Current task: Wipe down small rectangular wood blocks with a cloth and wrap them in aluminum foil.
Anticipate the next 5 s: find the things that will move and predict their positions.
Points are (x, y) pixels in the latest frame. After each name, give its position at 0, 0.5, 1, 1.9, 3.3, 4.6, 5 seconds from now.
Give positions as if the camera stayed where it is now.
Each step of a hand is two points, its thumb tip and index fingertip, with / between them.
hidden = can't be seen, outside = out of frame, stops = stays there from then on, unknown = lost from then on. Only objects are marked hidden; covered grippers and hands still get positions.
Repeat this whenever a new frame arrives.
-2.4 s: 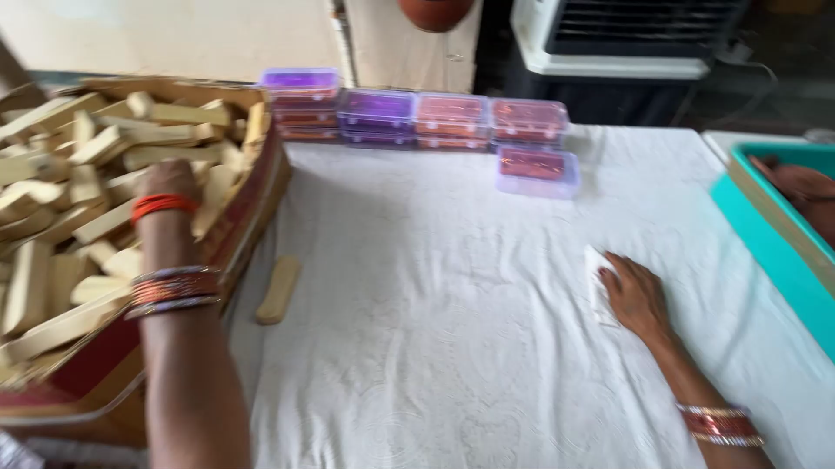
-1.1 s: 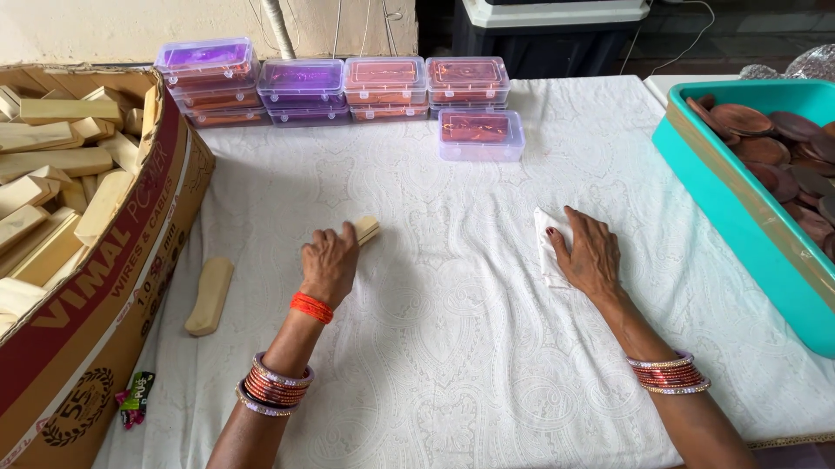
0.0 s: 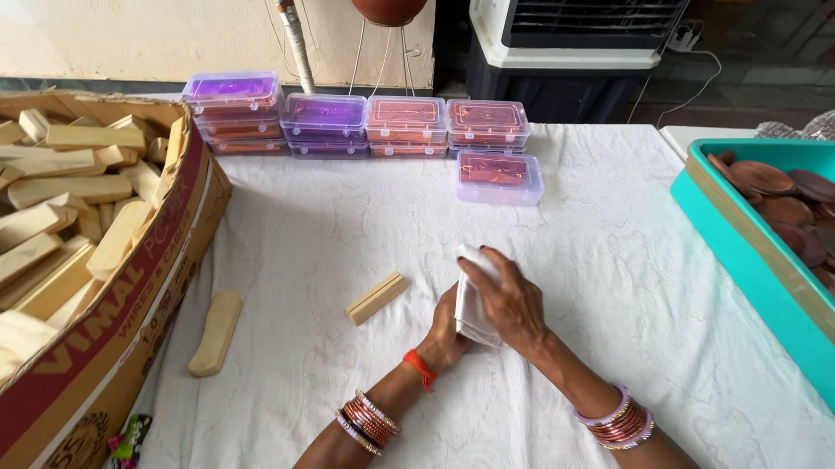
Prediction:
white cloth: (472, 300) (468, 309) (453, 298) (459, 296) (503, 267) (481, 281) (487, 281)
grooved wood block: hidden hidden (474, 271) (478, 275) (478, 320) (475, 315) (468, 312)
left hand: (463, 282)/(485, 285) (452, 282)/(477, 277) (438, 280)/(468, 264) (427, 274)/(476, 266) (476, 292)/(494, 289) (474, 290)/(488, 290) (467, 289)/(479, 272)
right hand: (481, 280)/(466, 261) (471, 307)/(464, 272) (451, 329)/(443, 303) (457, 322)/(453, 298) (492, 288)/(500, 252) (490, 290)/(489, 260) (490, 285)/(489, 258)

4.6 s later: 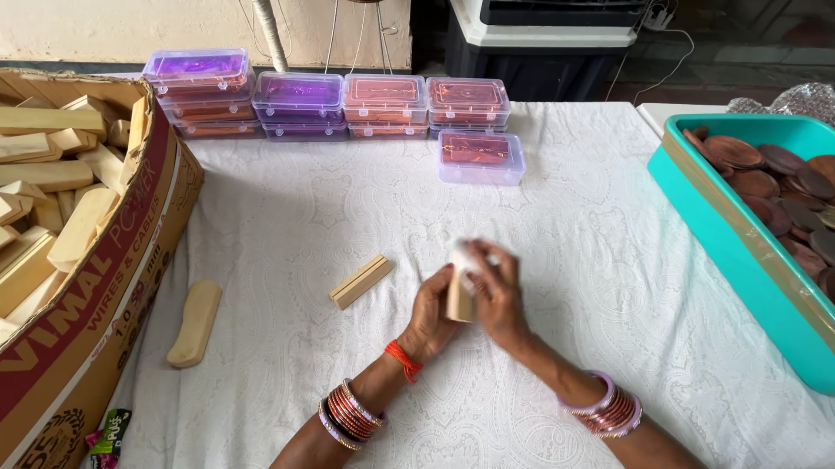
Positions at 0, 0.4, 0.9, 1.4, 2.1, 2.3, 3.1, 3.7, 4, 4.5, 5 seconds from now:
white cloth: (465, 261) (471, 260) (471, 257) (470, 257) (417, 301) (473, 256) (432, 272) (419, 290) (475, 260) (458, 271) (471, 254)
grooved wood block: (459, 294) (453, 291) (451, 291) (456, 286) (433, 264) (451, 285) (438, 273) (437, 262) (458, 291) (445, 290) (459, 290)
left hand: (458, 269)/(472, 269) (451, 269)/(463, 252) (450, 268)/(463, 249) (450, 267)/(460, 251) (391, 246)/(436, 239) (439, 260)/(456, 255) (430, 259)/(447, 253) (426, 252)/(441, 240) (454, 269)/(467, 258) (441, 264)/(459, 258) (457, 267)/(468, 256)
right hand: (473, 269)/(472, 239) (474, 264)/(471, 237) (475, 267)/(473, 239) (475, 269)/(469, 241) (433, 315)/(414, 299) (472, 273)/(464, 249) (453, 293)/(449, 266) (439, 308)/(428, 288) (479, 272)/(473, 251) (467, 286)/(456, 268) (484, 275)/(465, 249)

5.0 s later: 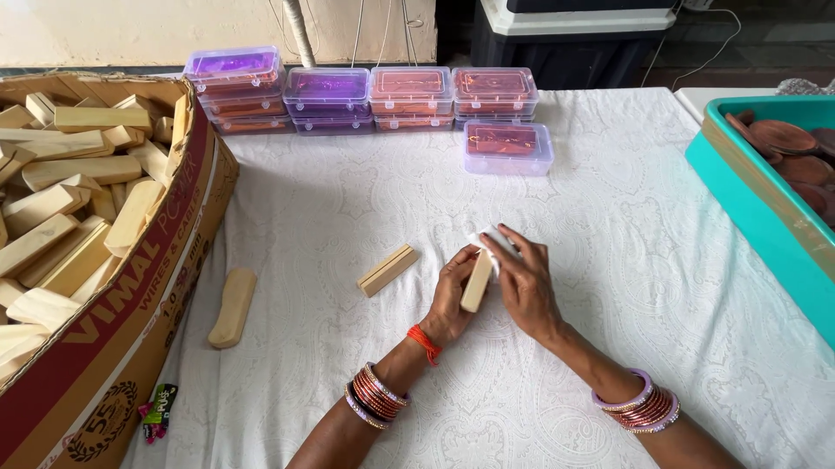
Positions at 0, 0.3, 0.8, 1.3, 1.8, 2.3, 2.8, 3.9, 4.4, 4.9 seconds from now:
white cloth: (491, 244) (458, 270) (462, 259) (472, 255) (474, 253) (464, 256) (465, 253) (490, 236) (479, 242) (469, 252)
grooved wood block: (479, 280) (464, 265) (466, 264) (467, 272) (467, 272) (466, 268) (468, 259) (471, 268) (465, 271) (467, 261)
left hand: (477, 257)/(488, 246) (451, 250)/(464, 235) (457, 247)/(471, 232) (459, 248)/(473, 235) (459, 248)/(474, 234) (442, 240)/(476, 232) (436, 235)/(479, 231) (441, 237)/(486, 241) (443, 240)/(482, 238) (454, 244)/(484, 232)
right hand: (505, 265)/(485, 239) (469, 293)/(446, 274) (476, 285)/(451, 265) (477, 283)/(454, 263) (479, 279)/(458, 259) (472, 290)/(452, 269) (472, 283)/(455, 265) (490, 266)/(477, 242) (480, 271)/(470, 251) (475, 282)/(461, 262)

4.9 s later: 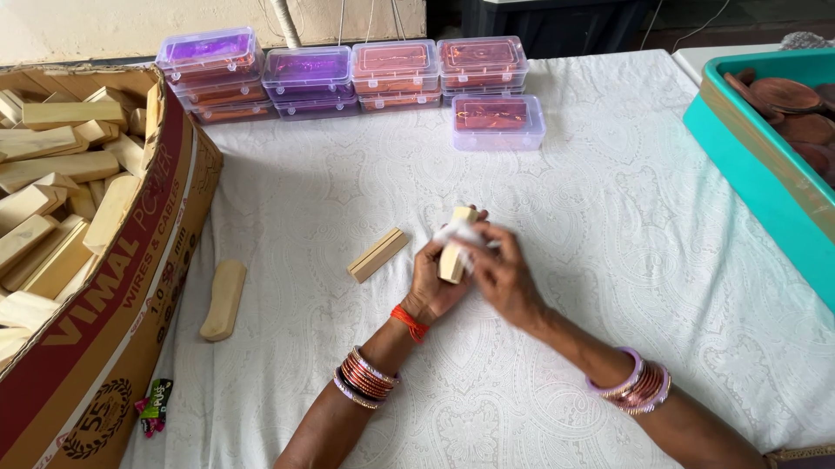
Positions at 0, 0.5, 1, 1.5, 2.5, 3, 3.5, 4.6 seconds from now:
white cloth: (458, 236) (449, 244) (446, 242) (437, 251) (452, 245) (465, 242) (458, 248) (493, 235)
grooved wood block: (457, 245) (456, 237) (449, 242) (443, 237) (450, 247) (462, 250) (464, 247) (471, 260)
left hand: (442, 229)/(473, 214) (439, 228)/(468, 214) (431, 227)/(443, 204) (428, 229)/(434, 203) (415, 224)/(454, 218) (424, 227)/(465, 223) (405, 227)/(462, 219) (457, 236)/(477, 234)
right hand: (466, 266)/(449, 247) (457, 276)/(442, 256) (455, 272)/(439, 254) (448, 279)/(428, 264) (461, 273)/(440, 257) (481, 265)/(450, 254) (470, 274)/(448, 263) (490, 253)/(483, 226)

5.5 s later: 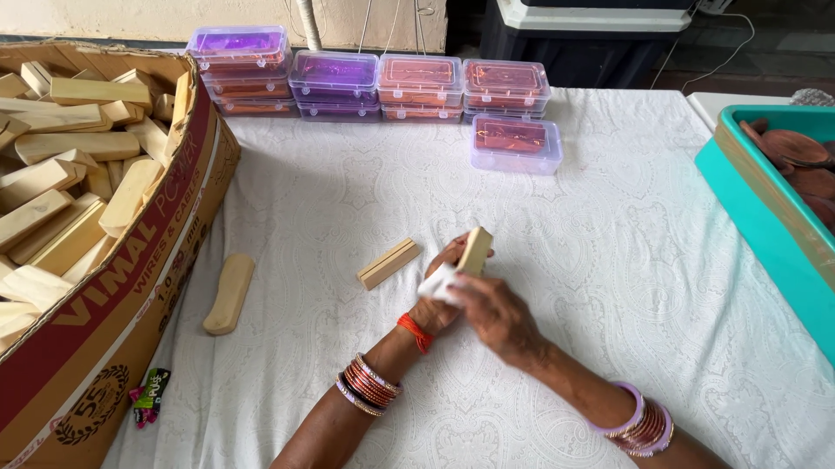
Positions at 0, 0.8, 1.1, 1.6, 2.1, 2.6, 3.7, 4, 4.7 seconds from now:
white cloth: (440, 284) (471, 260) (491, 255) (488, 255) (490, 256) (493, 255) (496, 250) (444, 289) (501, 249)
grooved wood block: (474, 254) (471, 270) (471, 278) (468, 279) (469, 276) (470, 276) (470, 275) (472, 254) (473, 272)
left hand: (457, 245)/(474, 234) (468, 250)/(483, 235) (466, 250)/(484, 235) (449, 239)/(485, 236) (446, 235)/(489, 240) (443, 235)/(488, 239) (462, 246)/(482, 248) (444, 230)/(477, 229) (455, 235)/(482, 243)
right hand: (461, 303)/(453, 288) (484, 278)/(481, 253) (484, 276)/(480, 253) (481, 278)/(479, 253) (484, 277)/(481, 253) (484, 276)/(480, 251) (492, 269)/(486, 247) (459, 313)/(446, 294) (496, 266)/(491, 246)

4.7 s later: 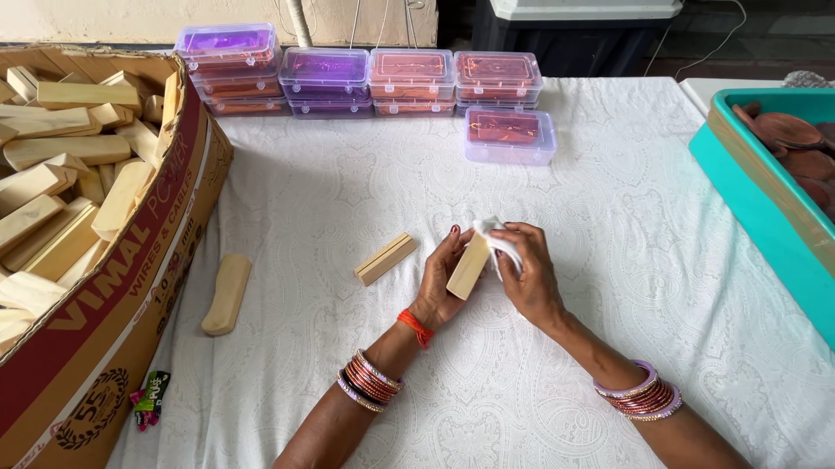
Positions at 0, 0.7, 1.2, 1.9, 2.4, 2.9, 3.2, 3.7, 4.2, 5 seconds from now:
white cloth: (497, 241) (458, 270) (457, 268) (456, 266) (450, 274) (451, 272) (464, 259) (447, 277) (461, 259) (489, 235)
grooved wood block: (470, 264) (467, 247) (469, 255) (470, 249) (469, 245) (470, 246) (468, 258) (463, 245) (463, 251) (474, 269)
left hand: (451, 228)/(479, 236) (461, 235)/(482, 239) (462, 241)/(478, 228) (465, 242)/(477, 224) (455, 239)/(476, 229) (451, 233)/(475, 231) (451, 229)/(479, 238) (432, 227)/(472, 231) (457, 239)/(479, 233) (463, 238)/(480, 231)
right hand: (492, 259)/(488, 238) (476, 286)/(468, 268) (481, 285)/(471, 266) (472, 290)/(458, 273) (467, 297)/(453, 280) (466, 293)/(447, 282) (480, 275)/(460, 258) (464, 292)/(448, 277) (475, 282)/(465, 261) (491, 262)/(481, 241)

